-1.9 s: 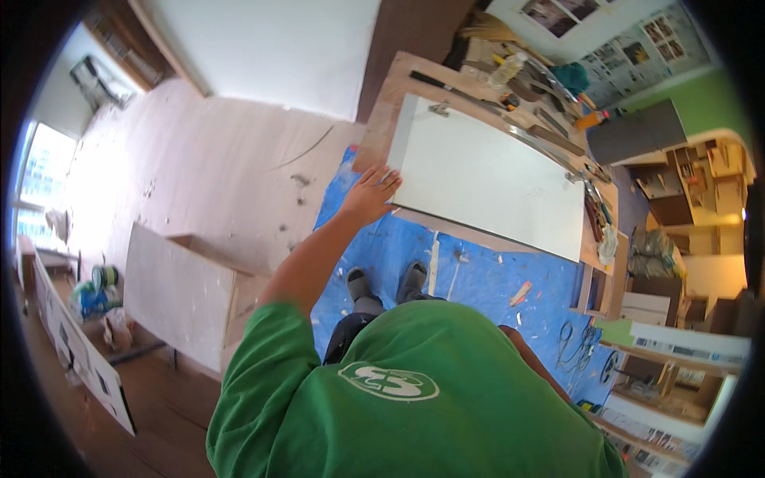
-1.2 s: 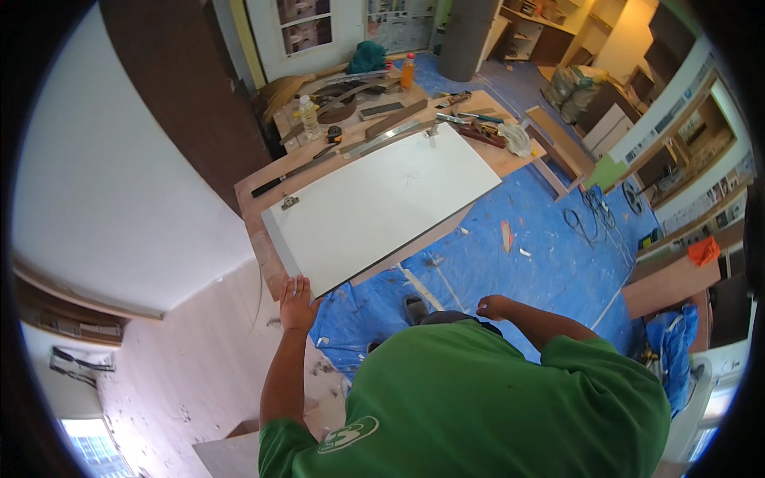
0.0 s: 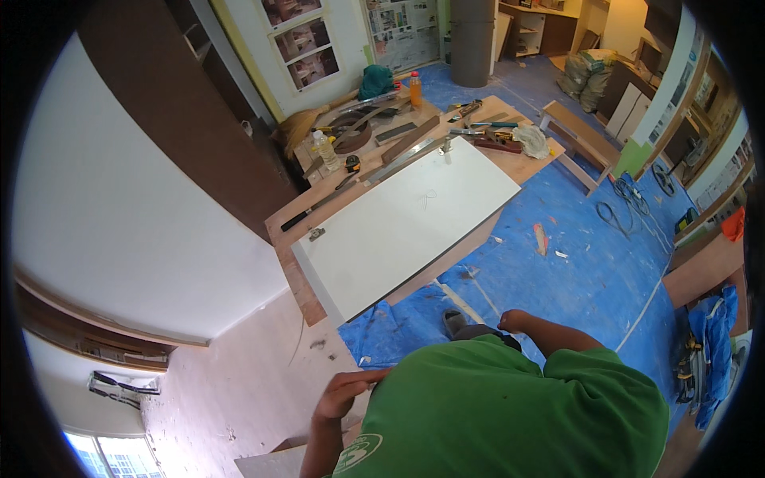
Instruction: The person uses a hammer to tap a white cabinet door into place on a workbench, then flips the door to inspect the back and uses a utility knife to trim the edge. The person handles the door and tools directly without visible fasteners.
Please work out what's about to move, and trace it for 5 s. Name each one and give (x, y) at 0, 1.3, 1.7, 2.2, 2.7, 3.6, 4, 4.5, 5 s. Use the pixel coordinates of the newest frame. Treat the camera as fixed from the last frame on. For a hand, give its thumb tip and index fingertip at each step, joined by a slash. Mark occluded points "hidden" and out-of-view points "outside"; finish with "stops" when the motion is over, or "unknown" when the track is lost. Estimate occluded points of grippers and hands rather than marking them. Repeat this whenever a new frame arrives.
claw hammer with teal grip: (489, 124) (489, 124) (489, 124) (489, 124) (489, 124) (486, 127) (509, 119) (486, 234) (447, 263)
white cabinet door with hinges: (404, 225) (404, 225) (404, 225) (404, 225) (417, 223) (424, 227) (425, 225) (406, 232) (418, 230)
left hand: (362, 383)/(386, 379) (371, 422)/(371, 422) (373, 424)/(373, 426) (386, 377)/(381, 385) (413, 215)/(399, 205) (414, 212)/(398, 204) (414, 210)/(397, 201) (422, 204)/(415, 197) (450, 156)/(462, 163)
right hand: (494, 329)/(502, 328) (491, 331)/(498, 328) (495, 329)/(501, 331) (510, 294)/(512, 295) (491, 139)/(492, 140) (489, 126)/(490, 124) (513, 125)/(513, 134) (491, 241)/(480, 255) (451, 267)/(443, 283)

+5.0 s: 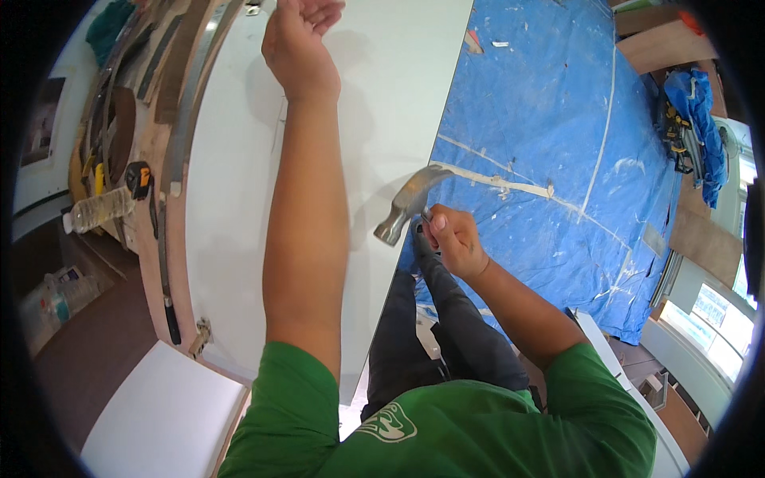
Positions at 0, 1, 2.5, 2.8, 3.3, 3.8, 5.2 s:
claw hammer with teal grip: (420, 209) (425, 167) (462, 40) (472, 38) (480, 64) (486, 84) (484, 19)
white cabinet door with hinges: (320, 179) (330, 156) (331, 142) (328, 139) (318, 143) (324, 151) (341, 118)
left hand: outside (374, 16)/(373, 8) (387, 28)/(379, 13) (393, 31)/(376, 11) (391, 27)/(371, 7) (409, 28)/(392, 5) outside
right hand: (433, 217)/(431, 239) (436, 169)/(439, 198) (475, 39)/(458, 79) (478, 42)/(453, 77) (434, 67)/(430, 83) (475, 92)/(453, 104) (491, 26)/(469, 55)

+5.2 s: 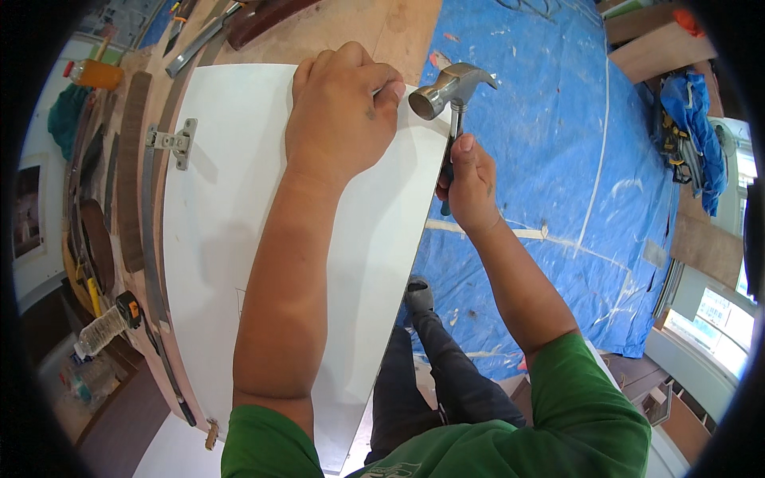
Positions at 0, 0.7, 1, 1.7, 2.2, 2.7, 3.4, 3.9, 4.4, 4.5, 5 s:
claw hammer with teal grip: (455, 122) (464, 92) (462, 95) (455, 125) (423, 210) (465, 102) (459, 125) (413, 271) (442, 208) (441, 211) (385, 345)
left hand: (388, 89)/(393, 81) (394, 86)/(393, 84) (394, 86)/(390, 82) (392, 82)/(398, 78) (388, 80)/(392, 77) (391, 80)/(396, 78) (390, 72)/(386, 79) (386, 70)/(384, 75) (387, 68)/(384, 73) (386, 67)/(382, 71) (383, 65)/(382, 60)
right hand: (466, 132)/(438, 166) (477, 103)/(445, 132) (479, 102)/(447, 139) (468, 127)/(445, 180) (433, 214)/(427, 243) (475, 103)/(447, 150) (464, 128)/(445, 181) (414, 290)/(420, 306) (436, 226)/(425, 261) (436, 227)/(424, 263) (392, 361)/(397, 362)

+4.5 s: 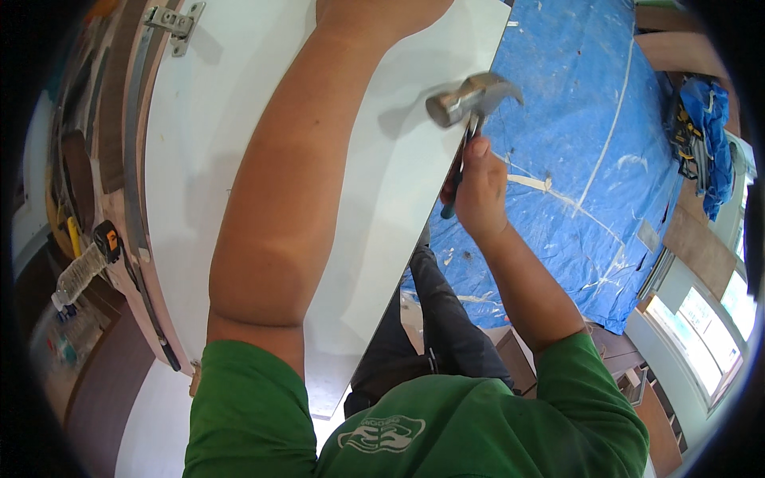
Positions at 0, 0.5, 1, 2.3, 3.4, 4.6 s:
claw hammer with teal grip: (473, 122) (395, 270) (469, 221) (375, 294) (408, 292) (370, 322)
white cabinet door with hinges: (299, 179) (297, 182) (281, 222) (282, 265) (269, 306) (267, 316)
left hand: outside outside outside (283, 356)/(264, 315) (241, 238)/(264, 195) (201, 254)/(297, 185)
right hand: (468, 137)/(447, 179) (403, 288)/(406, 292) (469, 251)/(441, 257) (387, 309)/(393, 317) (417, 303)/(392, 304) (376, 340)/(374, 343)

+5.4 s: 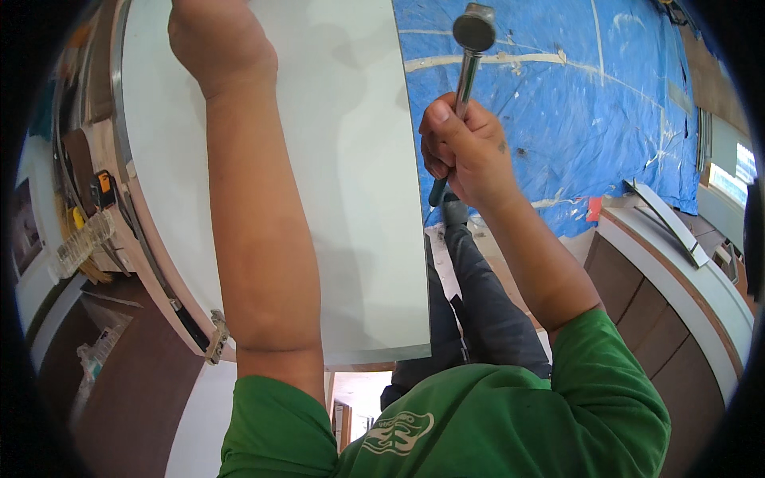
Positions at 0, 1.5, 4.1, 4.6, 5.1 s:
claw hammer with teal grip: (466, 78) (428, 90) (423, 352) (416, 354) (490, 316)
white cabinet door with hinges: (287, 131) (266, 152) hidden hidden (293, 212)
right hand: (423, 107)/(422, 123) (447, 98)/(421, 141) (429, 349)/(425, 332) (429, 354)/(429, 345) (501, 338)/(476, 340)

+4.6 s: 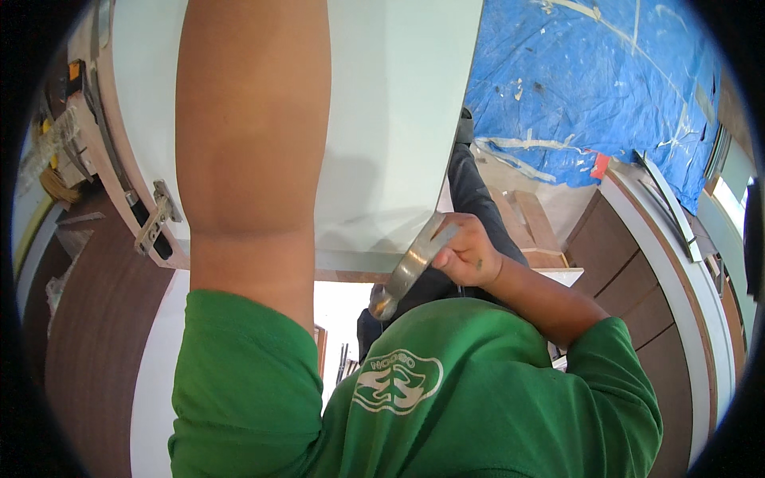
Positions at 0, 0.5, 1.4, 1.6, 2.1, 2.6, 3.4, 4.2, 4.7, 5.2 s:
claw hammer with teal grip: (415, 263) (512, 226) (414, 199) (416, 210) (408, 212) (443, 197) (448, 224) (449, 242) (430, 244) (446, 240)
white cabinet door with hinges: hidden (283, 66) (296, 159) (293, 165) (299, 164) (322, 144) (306, 146) (312, 140) (315, 137) (309, 132)
right hand: (432, 263)/(430, 255) (523, 254)/(488, 256) (431, 217)/(429, 215) (430, 229)/(429, 222) (428, 228)/(417, 231) (411, 226)/(405, 215) (442, 244)/(419, 253) (440, 266)/(425, 279) (429, 270)/(417, 281) (437, 265)/(418, 278)

